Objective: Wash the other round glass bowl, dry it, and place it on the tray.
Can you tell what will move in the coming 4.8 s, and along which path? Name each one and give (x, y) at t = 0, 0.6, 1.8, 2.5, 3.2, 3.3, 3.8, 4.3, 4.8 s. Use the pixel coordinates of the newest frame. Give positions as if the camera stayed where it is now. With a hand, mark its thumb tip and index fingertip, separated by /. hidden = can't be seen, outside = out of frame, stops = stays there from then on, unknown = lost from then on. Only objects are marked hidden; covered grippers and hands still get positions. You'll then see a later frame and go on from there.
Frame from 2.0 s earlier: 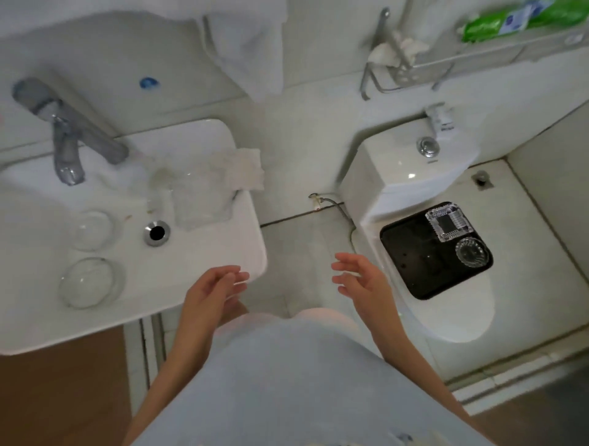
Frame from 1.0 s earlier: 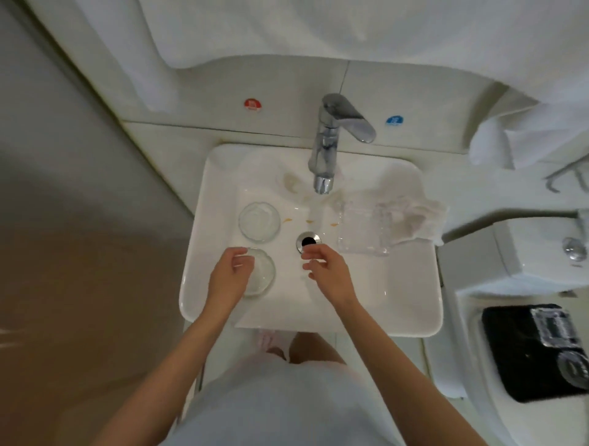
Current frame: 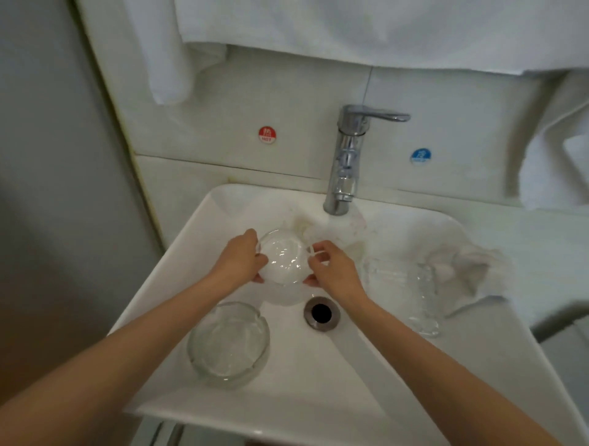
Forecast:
small round glass bowl: (284, 257) (330, 239) (337, 252) (335, 253) (332, 253) (337, 254) (328, 263) (323, 274) (321, 271)
left hand: (260, 255)/(257, 252) (301, 245)/(310, 228) (318, 246)/(330, 248) (318, 244)/(328, 249) (316, 243)/(326, 249) (314, 241)/(325, 247) (312, 240)/(317, 253) (306, 245)/(317, 227) (308, 237)/(323, 225)
right hand: (312, 257)/(309, 250) (358, 251)/(353, 238) (407, 101)/(390, 126) (407, 93)/(391, 118) (386, 157)/(373, 184) (346, 235)/(338, 235) (338, 241)/(335, 254) (338, 251)/(321, 249) (338, 250)/(328, 254)

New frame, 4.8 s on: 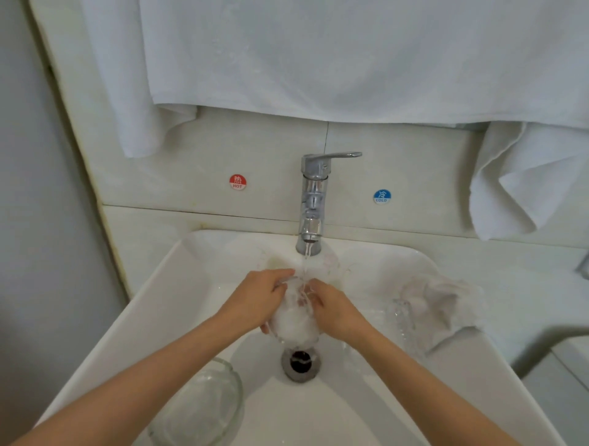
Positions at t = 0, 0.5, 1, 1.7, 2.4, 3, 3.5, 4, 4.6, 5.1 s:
small round glass bowl: (295, 315) (292, 301) (290, 297) (287, 289) (290, 292) (294, 302) (300, 304) (298, 306) (296, 301) (295, 293)
left hand: (280, 279)/(295, 267) (271, 269)/(284, 249) (273, 265)/(281, 236) (270, 259)/(281, 225) (276, 259)/(286, 234) (286, 272)/(280, 283) (291, 277)/(285, 280) (289, 275)/(284, 276) (282, 275)/(277, 284) (280, 269)/(276, 278)
right hand: (311, 291)/(302, 296) (307, 309)/(293, 315) (301, 312)/(284, 326) (282, 316)/(272, 329) (304, 290)/(293, 304) (311, 277)/(312, 287) (312, 296)/(308, 306) (316, 301)/(306, 302) (300, 319)/(296, 311) (306, 295)/(295, 303)

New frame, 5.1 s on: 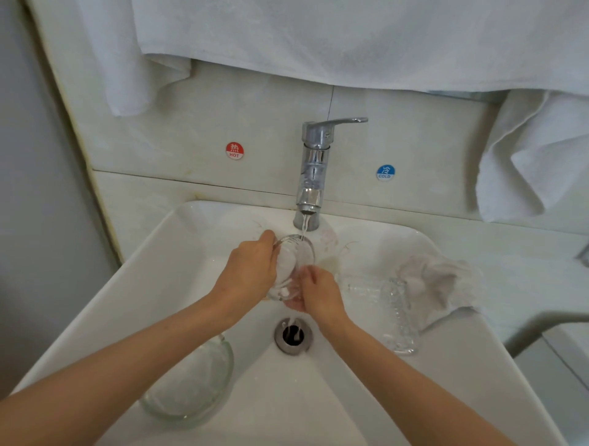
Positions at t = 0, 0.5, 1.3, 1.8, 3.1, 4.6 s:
small round glass bowl: (291, 267) (292, 266) (287, 272) (288, 273) (294, 279) (299, 267)
left hand: (276, 241)/(271, 251) (275, 239)/(272, 247) (275, 243)/(276, 246) (276, 247)/(281, 254) (286, 253)/(294, 257) (272, 305)/(301, 262)
right hand: (301, 270)/(290, 277) (298, 274)/(290, 271) (280, 290)/(273, 289) (305, 261)/(298, 273) (308, 256)/(310, 272) (322, 253)/(323, 259)

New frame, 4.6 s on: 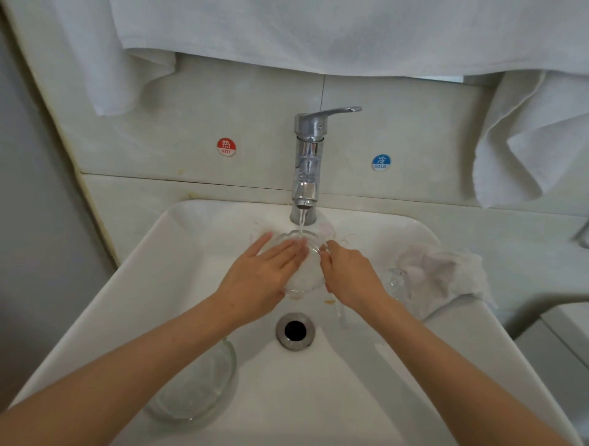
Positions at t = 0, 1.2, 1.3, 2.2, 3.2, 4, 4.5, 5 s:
small round glass bowl: (298, 262) (310, 255) (313, 251) (292, 255) (289, 249) (285, 248) (286, 258) (295, 261)
left hand: (272, 302)/(299, 257) (294, 298)/(325, 266) (285, 270)/(305, 236) (275, 252)/(280, 262) (264, 249)/(274, 264) (261, 248)/(268, 251) (265, 249)/(272, 261) (272, 250)/(278, 266)
right hand: (320, 247)/(321, 253) (336, 242)/(336, 248) (338, 245)/(339, 251) (292, 295)/(271, 263) (287, 287)/(282, 269) (290, 288)/(307, 282) (291, 302)/(297, 270) (284, 295)/(279, 247)

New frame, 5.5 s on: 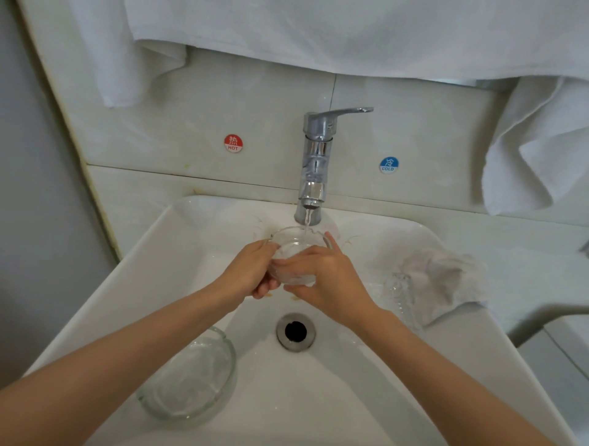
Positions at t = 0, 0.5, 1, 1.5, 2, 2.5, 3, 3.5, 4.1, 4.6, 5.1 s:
small round glass bowl: (298, 257) (298, 261) (303, 266) (310, 264) (337, 257) (316, 261) (304, 265) (309, 270) (297, 264) (290, 258) (287, 255)
left hand: (275, 244)/(283, 261) (274, 247)/(285, 266) (285, 234)/(306, 251) (297, 250)/(308, 247) (306, 234)/(320, 237) (292, 240)/(311, 252) (286, 240)/(299, 249) (287, 243)/(305, 251) (277, 228)/(297, 247) (274, 222)/(291, 240) (270, 218)/(288, 235)
right hand: (285, 286)/(272, 267) (285, 290)/(268, 257) (302, 261)/(307, 257) (328, 237)/(304, 247) (352, 221)/(341, 238) (335, 229)/(318, 247) (299, 234)/(301, 238) (300, 234)/(305, 242) (304, 240)/(298, 235) (290, 261)/(293, 227) (283, 260)/(294, 225)

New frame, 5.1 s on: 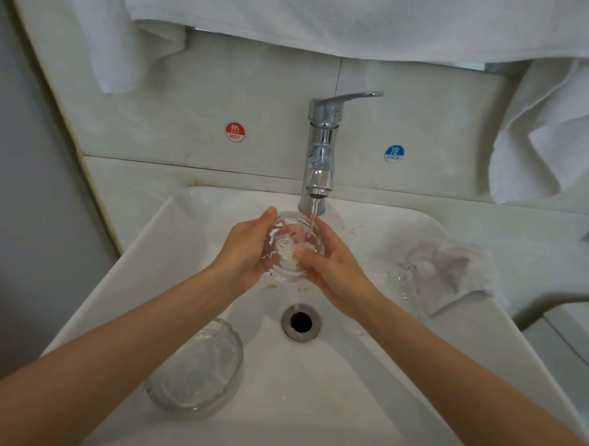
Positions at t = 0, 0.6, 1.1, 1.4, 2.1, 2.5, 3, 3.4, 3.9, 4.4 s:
small round glass bowl: (293, 246) (307, 254) (311, 267) (307, 267) (312, 275) (308, 270) (307, 268) (301, 262) (293, 252) (296, 254)
left hand: (275, 208)/(293, 226) (283, 220)/(307, 235) (293, 227)/(318, 244) (292, 229)/(316, 246) (297, 236)/(323, 244) (295, 234)/(321, 241) (308, 236)/(323, 240) (302, 234)/(314, 236) (289, 222)/(300, 227) (297, 225)/(302, 226)
right hand: (289, 250)/(298, 216) (303, 232)/(310, 219) (306, 232)/(311, 230) (291, 248)/(299, 231) (304, 235)/(304, 238) (310, 229)/(297, 229) (308, 230)/(295, 227) (313, 232)/(298, 225) (295, 260)/(293, 211) (293, 258)/(293, 213)

